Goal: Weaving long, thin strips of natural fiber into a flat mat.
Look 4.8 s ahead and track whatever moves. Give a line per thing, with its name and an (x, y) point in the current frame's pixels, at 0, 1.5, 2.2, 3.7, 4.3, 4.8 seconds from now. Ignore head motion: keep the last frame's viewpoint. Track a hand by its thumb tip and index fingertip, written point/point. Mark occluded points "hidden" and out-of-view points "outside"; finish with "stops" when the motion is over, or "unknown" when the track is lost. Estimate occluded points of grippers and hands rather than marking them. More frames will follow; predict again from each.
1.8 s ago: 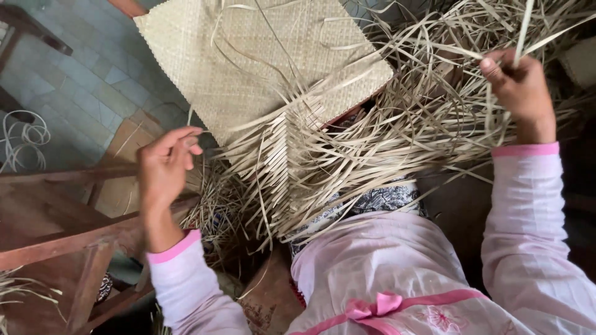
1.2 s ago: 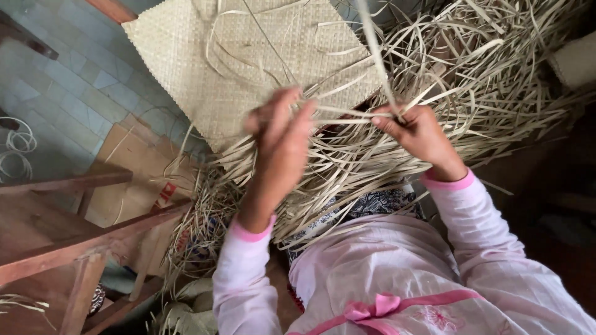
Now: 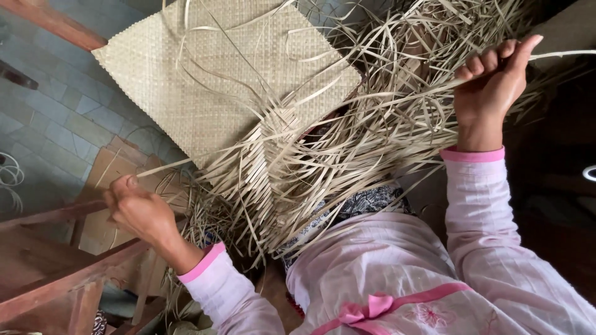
long pale fiber strip: (372, 96) (351, 107) (353, 122) (350, 97) (362, 96) (281, 81)
long pale fiber strip: hidden (405, 46) (378, 44) hidden (378, 52) (342, 73)
left hand: (131, 180)/(133, 177) (315, 145)/(313, 123) (321, 128)/(322, 108) (295, 105)/(306, 89) (347, 139)/(358, 136) (310, 112)/(315, 103)
right hand: (545, 45)/(508, 59) (363, 121)/(350, 137) (350, 131)/(348, 148) (352, 110)/(349, 108) (353, 109)/(355, 117) (360, 99)/(340, 114)

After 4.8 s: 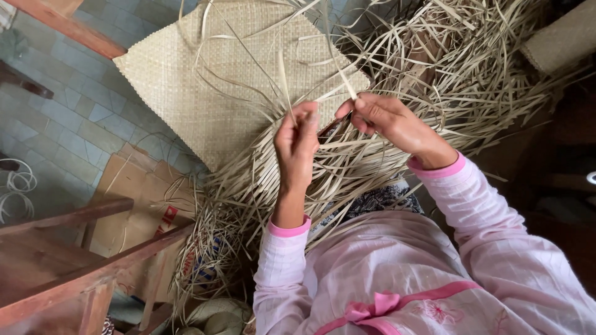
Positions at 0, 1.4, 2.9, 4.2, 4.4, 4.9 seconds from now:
long pale fiber strip: (284, 86) (79, 215) (174, 177) (133, 163) (125, 165) (131, 164)
long pale fiber strip: (343, 76) (541, 30) hidden hidden (409, 68) (328, 151)
left hand: (312, 115)/(317, 106) (60, 302)/(63, 290) (230, 212)/(233, 213) (255, 183)/(261, 192) (283, 174)/(285, 185) (265, 184)/(268, 195)
right hand: (360, 101)/(341, 116) (552, 4)/(540, 1) unknown

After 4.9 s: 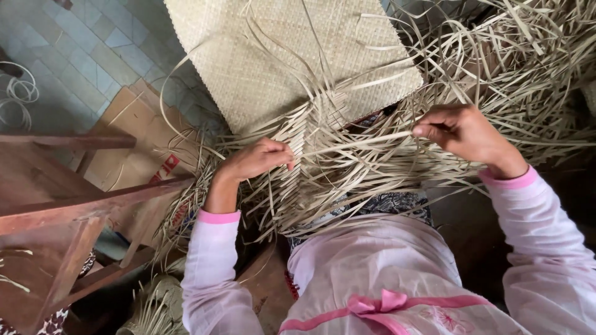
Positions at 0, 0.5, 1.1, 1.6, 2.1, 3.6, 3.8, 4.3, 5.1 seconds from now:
long pale fiber strip: (163, 104) (165, 104) (159, 109) (288, 112) (290, 117) (339, 135) (337, 138) (327, 138) (312, 105)
long pale fiber strip: (363, 142) (327, 152) (365, 111) (392, 114) hidden hidden hidden hidden hidden
left hand: (291, 160)/(291, 172) (300, 153)/(302, 166) (292, 141)/(302, 138) (230, 117)/(243, 112) (277, 159)/(278, 136) (326, 145)/(329, 139) (325, 143)/(328, 140) (312, 140)/(320, 137) (302, 114)/(306, 110)
right hand: (413, 134)/(411, 134) (348, 157)/(342, 152) (379, 124)/(376, 120) (412, 121)/(409, 116) (366, 140)/(368, 140) (358, 141)/(357, 140) (355, 146)/(351, 143) (347, 137)/(341, 130) (330, 107)/(322, 103)

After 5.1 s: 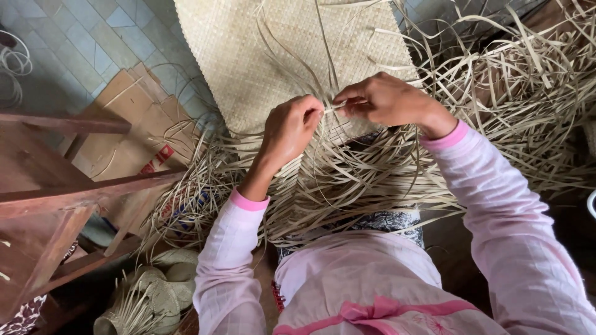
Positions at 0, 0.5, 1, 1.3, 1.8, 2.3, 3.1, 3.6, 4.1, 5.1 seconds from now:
long pale fiber strip: (330, 108) (314, 112) (315, 88) (320, 91) (320, 96) (323, 110) (325, 111) (327, 112) (327, 112) (318, 112)
left hand: (319, 115)/(323, 112) (288, 122)/(294, 119) (246, 93)/(247, 81) (309, 96)/(315, 93) (307, 103)/(312, 101) (307, 116)/(311, 114) stops
right hand: (348, 112)/(340, 107) (346, 105)/(337, 102) (342, 83)/(335, 81) (334, 90)/(329, 86) (334, 97)/(328, 91) (338, 108)/(335, 105) (347, 106)/(339, 104) (347, 106)/(341, 104) (349, 107)/(342, 104) (310, 110)/(308, 104)

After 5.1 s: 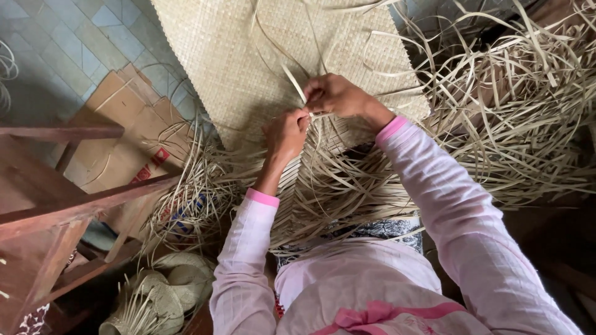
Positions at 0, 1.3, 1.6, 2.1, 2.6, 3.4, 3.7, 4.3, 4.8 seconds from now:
left hand: (306, 119)/(308, 118) (309, 122)/(309, 123) (309, 122)/(307, 120) (315, 123)/(313, 122) (315, 122)/(312, 121) (318, 123)/(321, 121) (317, 125)/(321, 122) (319, 130)/(320, 131) (319, 126)/(320, 123)
right hand: (306, 112)/(304, 105) (309, 117)/(309, 113) (316, 124)/(313, 122) (323, 139)/(322, 139) (348, 115)/(347, 111) (326, 136)/(326, 132) (325, 135)/(327, 136) (326, 103)/(327, 113) (321, 120)/(321, 117)

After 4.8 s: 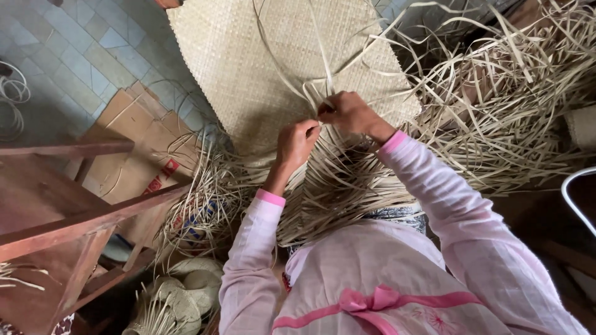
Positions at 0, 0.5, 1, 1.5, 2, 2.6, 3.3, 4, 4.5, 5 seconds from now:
left hand: (319, 130)/(319, 127) (319, 130)/(320, 127) (318, 129)/(316, 131) (316, 130)/(317, 128) (313, 125)/(312, 122) (318, 123)/(317, 118) (316, 119)/(313, 113) (315, 124)/(306, 113) (317, 124)/(316, 121) (318, 125)/(315, 123)

